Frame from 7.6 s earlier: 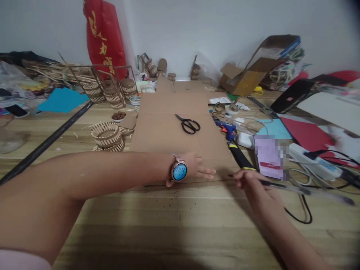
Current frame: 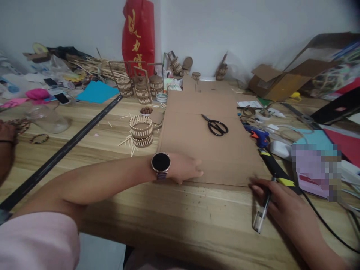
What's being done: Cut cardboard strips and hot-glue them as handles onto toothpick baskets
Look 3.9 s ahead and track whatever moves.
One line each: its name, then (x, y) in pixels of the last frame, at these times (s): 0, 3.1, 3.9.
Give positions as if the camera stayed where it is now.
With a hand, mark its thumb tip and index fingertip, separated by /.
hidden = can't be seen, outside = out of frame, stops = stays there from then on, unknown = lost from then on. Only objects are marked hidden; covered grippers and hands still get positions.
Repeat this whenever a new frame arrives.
black and clear pen: (265, 205) (260, 211) (241, 200)
narrow cardboard strip: (220, 176) (214, 175) (208, 174)
right hand: (255, 188)/(254, 184) (210, 185)/(205, 190) (217, 180)/(215, 180)

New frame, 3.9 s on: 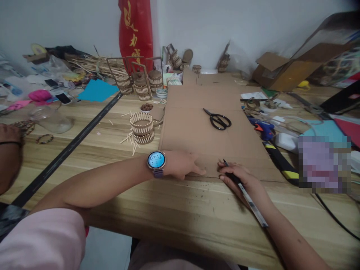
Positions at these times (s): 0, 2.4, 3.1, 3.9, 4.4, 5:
black and clear pen: (245, 194) (209, 193) (289, 190) (218, 188) (211, 188) (326, 200)
left hand: (184, 173)/(206, 174) (191, 171)/(198, 176) (179, 165)/(205, 175) (181, 168)/(192, 177) (182, 168)/(192, 176) (179, 164)/(205, 174)
right hand: (220, 175)/(218, 174) (184, 181)/(183, 180) (245, 180)/(245, 185) (193, 180)/(192, 182) (189, 180)/(187, 181) (274, 177)/(270, 175)

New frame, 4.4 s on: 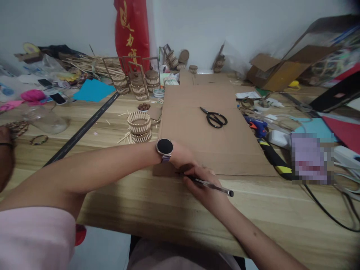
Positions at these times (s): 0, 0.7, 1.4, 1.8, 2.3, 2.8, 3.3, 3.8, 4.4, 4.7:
black and clear pen: (208, 184) (314, 191) (244, 176) (227, 180) (223, 185) stops
narrow cardboard strip: (210, 166) (210, 167) (198, 160) (190, 169) stops
left hand: (180, 166)/(190, 174) (177, 162)/(202, 171) (157, 168)/(156, 166) (162, 174)/(161, 169) (162, 176)/(166, 171) (163, 177)/(166, 173) (164, 176)/(164, 177) (166, 177)/(168, 176) (166, 176)/(178, 174) (165, 177)/(177, 175)
right hand: (186, 177)/(185, 178) (268, 172)/(264, 171) (230, 169)/(230, 166) (214, 173)/(214, 172) (212, 175)/(211, 176) stops

